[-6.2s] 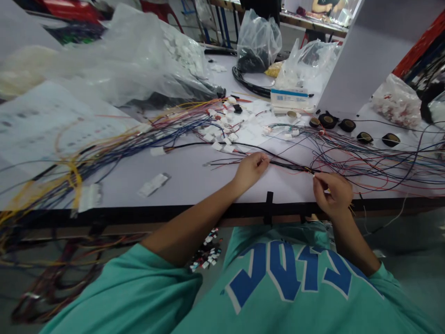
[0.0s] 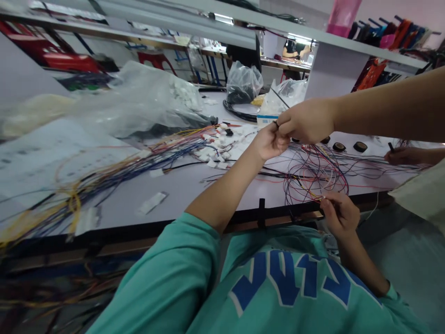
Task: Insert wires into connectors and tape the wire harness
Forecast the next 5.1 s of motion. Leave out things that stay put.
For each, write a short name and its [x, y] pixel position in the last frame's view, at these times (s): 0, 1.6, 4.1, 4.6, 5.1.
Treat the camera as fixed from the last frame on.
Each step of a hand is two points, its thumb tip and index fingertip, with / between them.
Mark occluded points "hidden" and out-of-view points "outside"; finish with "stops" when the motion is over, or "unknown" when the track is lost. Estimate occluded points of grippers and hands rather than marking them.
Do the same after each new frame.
wire harness with black connector: [309, 162] [211, 156] hidden hidden [232, 178]
thin red wire: [306, 190] [257, 189] hidden hidden hidden
thin pink wire: hidden hidden [323, 168] [377, 153] [355, 143]
left hand: [282, 125]/[287, 127] [151, 122]/[162, 116] unknown
right hand: [323, 201]/[319, 199] [205, 246]/[211, 243] [316, 174]/[321, 172] [397, 120]/[394, 126] [364, 123]/[360, 130]

